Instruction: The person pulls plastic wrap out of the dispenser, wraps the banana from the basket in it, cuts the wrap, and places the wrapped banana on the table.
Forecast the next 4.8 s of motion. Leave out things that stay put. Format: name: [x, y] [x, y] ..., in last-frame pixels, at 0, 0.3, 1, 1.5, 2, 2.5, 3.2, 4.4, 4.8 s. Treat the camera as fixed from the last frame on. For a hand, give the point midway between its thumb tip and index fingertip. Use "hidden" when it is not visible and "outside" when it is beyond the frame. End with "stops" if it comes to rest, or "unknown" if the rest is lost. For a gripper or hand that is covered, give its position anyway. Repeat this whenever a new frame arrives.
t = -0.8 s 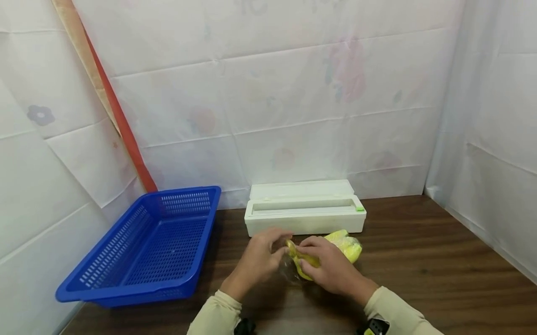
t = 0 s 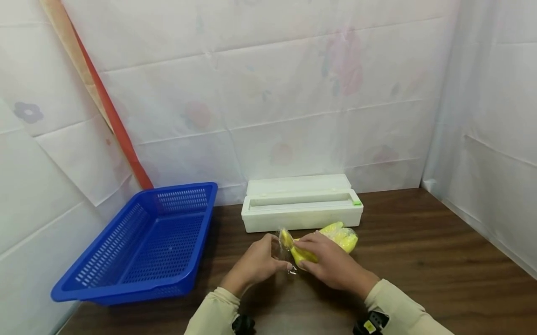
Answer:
plastic-wrapped yellow banana bunch: [319, 248] [319, 247] [318, 250] [318, 250] [318, 251] [320, 250] [312, 256] stops
left hand: [280, 255] [281, 259] [279, 252] [280, 252] [278, 253] [285, 247] [276, 246] stops
right hand: [288, 256] [288, 253] [288, 254] [289, 255] [288, 255] [287, 250] [306, 235] [307, 254] [307, 253]

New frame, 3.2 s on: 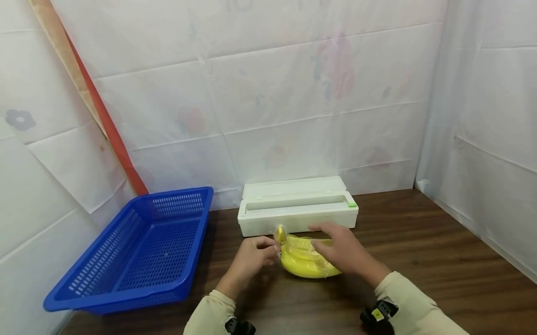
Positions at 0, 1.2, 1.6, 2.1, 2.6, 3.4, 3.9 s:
left hand: [273, 249] [270, 245] [269, 248] [262, 240] [266, 230] [258, 230] [253, 230]
right hand: [302, 237] [303, 256] [304, 256] [302, 255] [302, 256] [303, 252] [313, 229]

